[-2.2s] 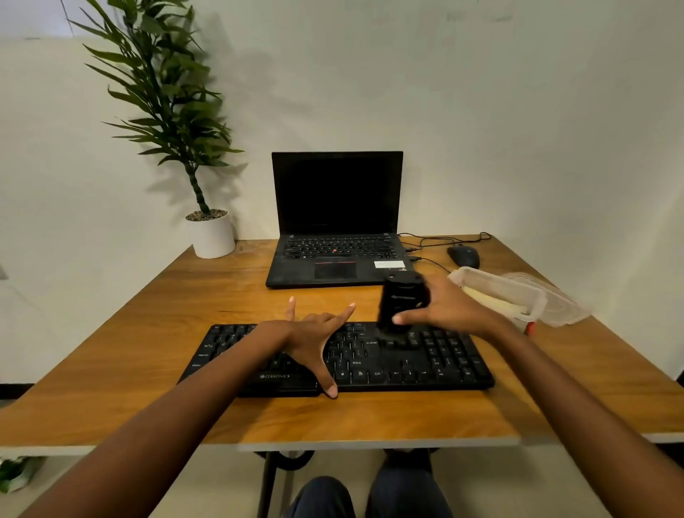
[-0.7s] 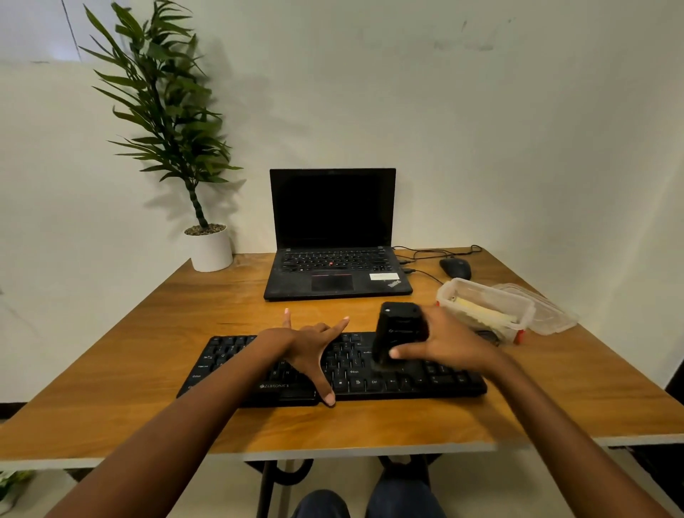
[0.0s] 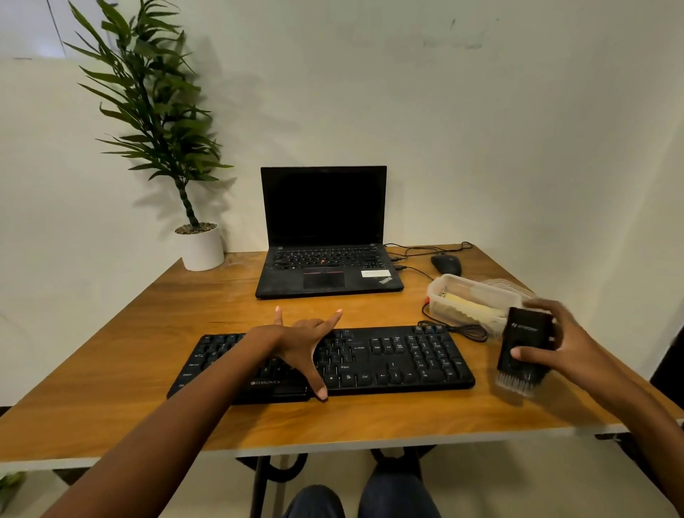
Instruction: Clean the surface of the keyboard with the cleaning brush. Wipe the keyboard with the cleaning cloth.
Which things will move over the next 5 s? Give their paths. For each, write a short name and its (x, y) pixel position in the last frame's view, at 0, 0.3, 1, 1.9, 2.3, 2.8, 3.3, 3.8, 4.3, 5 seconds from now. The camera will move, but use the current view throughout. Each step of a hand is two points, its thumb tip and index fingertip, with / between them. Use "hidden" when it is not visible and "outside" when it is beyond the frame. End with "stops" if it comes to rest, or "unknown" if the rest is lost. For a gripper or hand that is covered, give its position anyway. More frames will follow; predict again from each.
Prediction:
black cleaning brush: (525, 350) (534, 354) (520, 371) stops
pale yellow cleaning cloth: (472, 309) (472, 309) (497, 307) (495, 243) (462, 289) (413, 313) (433, 372) (414, 325) (428, 352) (342, 352)
left hand: (331, 387)/(341, 304) (441, 362)/(433, 316) (487, 291)/(484, 293) (474, 229)/(469, 228) (442, 272)/(438, 270) (352, 406)/(363, 323) (358, 402)/(364, 315) (357, 398)/(356, 311) (349, 402)/(352, 309) (321, 394)/(324, 305)
right hand: (511, 353)/(519, 305) (532, 352)/(559, 330) (513, 363)/(546, 351) (549, 325)/(556, 314) (457, 275)/(456, 270) (424, 322)/(412, 299) (438, 392)/(413, 358) (418, 337)/(400, 310) (439, 376)/(430, 335) (336, 377)/(318, 341)

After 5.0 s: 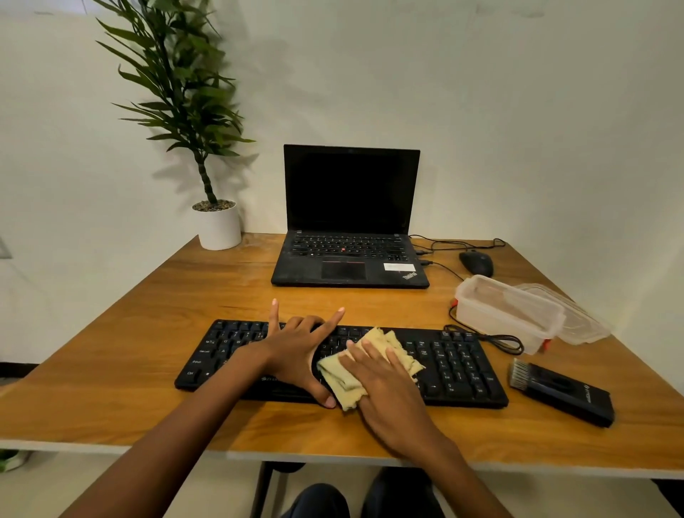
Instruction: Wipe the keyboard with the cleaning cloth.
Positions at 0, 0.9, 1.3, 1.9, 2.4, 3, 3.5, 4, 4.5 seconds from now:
pale yellow cleaning cloth: (367, 365) (386, 315) (290, 328) (218, 354) (304, 379) (405, 316) (260, 379) (354, 334) (348, 321)
left hand: (335, 398)/(344, 302) (222, 408)/(205, 318) (219, 395)/(176, 313) (220, 386)/(160, 306) (216, 396)/(202, 329) (219, 396)/(204, 332) (220, 394)/(205, 332) (213, 396)/(203, 333) (215, 396)/(204, 332)
right hand: (354, 384)/(336, 342) (388, 325)/(395, 316) (266, 329)/(276, 305) (206, 379)/(184, 342) (325, 388)/(275, 387) (398, 291)/(405, 276) (257, 375)/(245, 357) (339, 320)/(341, 304) (335, 328)/(340, 312)

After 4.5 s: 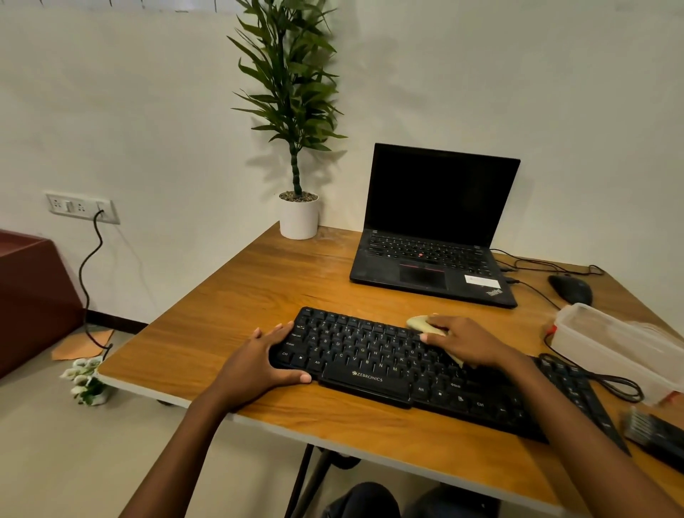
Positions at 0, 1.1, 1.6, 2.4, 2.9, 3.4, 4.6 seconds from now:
pale yellow cleaning cloth: (432, 330) (422, 335) (304, 337) (534, 354) (562, 425) (496, 394) (656, 347)
left hand: (312, 382)/(293, 317) (313, 379)/(292, 317) (301, 370)/(255, 295) (449, 406)/(453, 314) (449, 406)/(456, 312) (415, 403)/(431, 308) (502, 375)/(493, 317)
right hand: (420, 335)/(423, 319) (396, 326)/(403, 325) (278, 349)/(274, 323) (535, 357)/(529, 340) (542, 427)/(534, 404) (452, 399)/(454, 388) (664, 322)/(661, 310)

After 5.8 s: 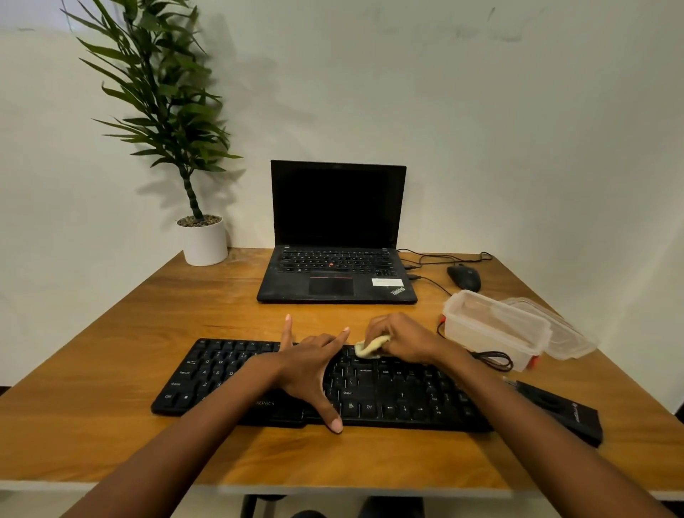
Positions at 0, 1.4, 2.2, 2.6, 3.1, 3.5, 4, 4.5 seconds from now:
pale yellow cleaning cloth: (373, 346) (417, 349) (424, 335) (416, 393) (408, 381) (405, 378) (386, 379) (411, 354)
left hand: (344, 417)/(348, 318) (341, 415)/(350, 319) (343, 416)/(365, 336) (369, 415)/(373, 339) stops
right hand: (375, 347)/(362, 347) (416, 351)/(406, 351) (425, 341)/(411, 338) (415, 390)/(404, 377) (414, 377)/(402, 373) (406, 375)/(390, 369) (387, 376)/(369, 371) (402, 357)/(391, 355)

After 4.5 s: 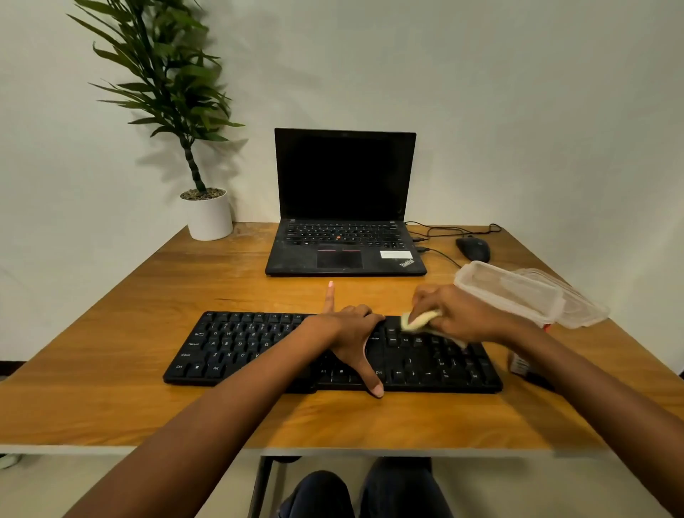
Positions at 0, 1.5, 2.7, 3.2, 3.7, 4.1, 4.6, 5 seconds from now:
pale yellow cleaning cloth: (424, 323) (522, 346) (460, 336) (475, 342) (421, 327) (462, 331) (404, 312) (418, 312)
left hand: (383, 386)/(384, 309) (368, 384)/(373, 308) (374, 390)/(375, 309) stops
right hand: (416, 326)/(405, 324) (503, 336)/(487, 321) (454, 322)/(451, 319) (462, 330)/(453, 324) (410, 313)/(409, 305) (451, 318)/(452, 308) (399, 314)/(385, 311) (408, 310)/(397, 310)

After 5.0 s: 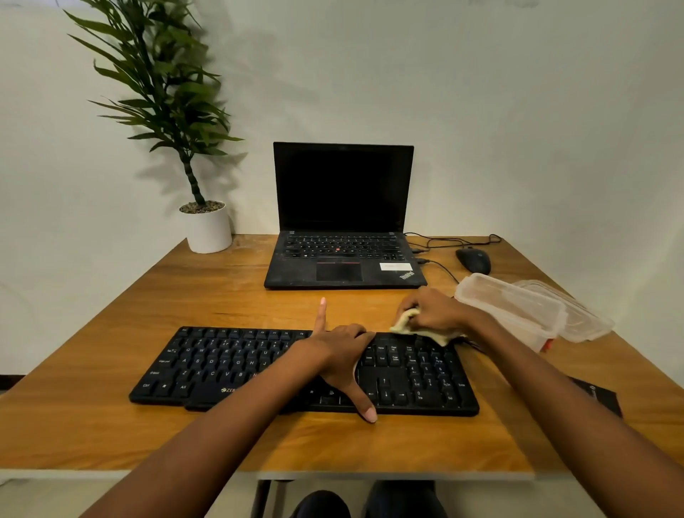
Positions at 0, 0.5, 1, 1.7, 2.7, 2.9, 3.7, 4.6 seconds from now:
pale yellow cleaning cloth: (419, 327) (429, 330) (387, 328) (313, 323) (254, 323) (298, 320) (248, 321) (220, 323)
left hand: (376, 407)/(376, 320) (376, 408)/(351, 327) (298, 417)/(289, 327) (314, 404)/(296, 354) (314, 404)/(295, 354) (314, 404)/(294, 356) (314, 403)/(298, 360) (312, 403)/(296, 363)
right hand: (409, 325)/(398, 324) (417, 328)/(404, 329) (376, 327)/(365, 325) (299, 324)/(286, 324) (241, 327)/(232, 324) (284, 326)/(274, 324) (231, 323)/(224, 323) (205, 323)/(198, 325)

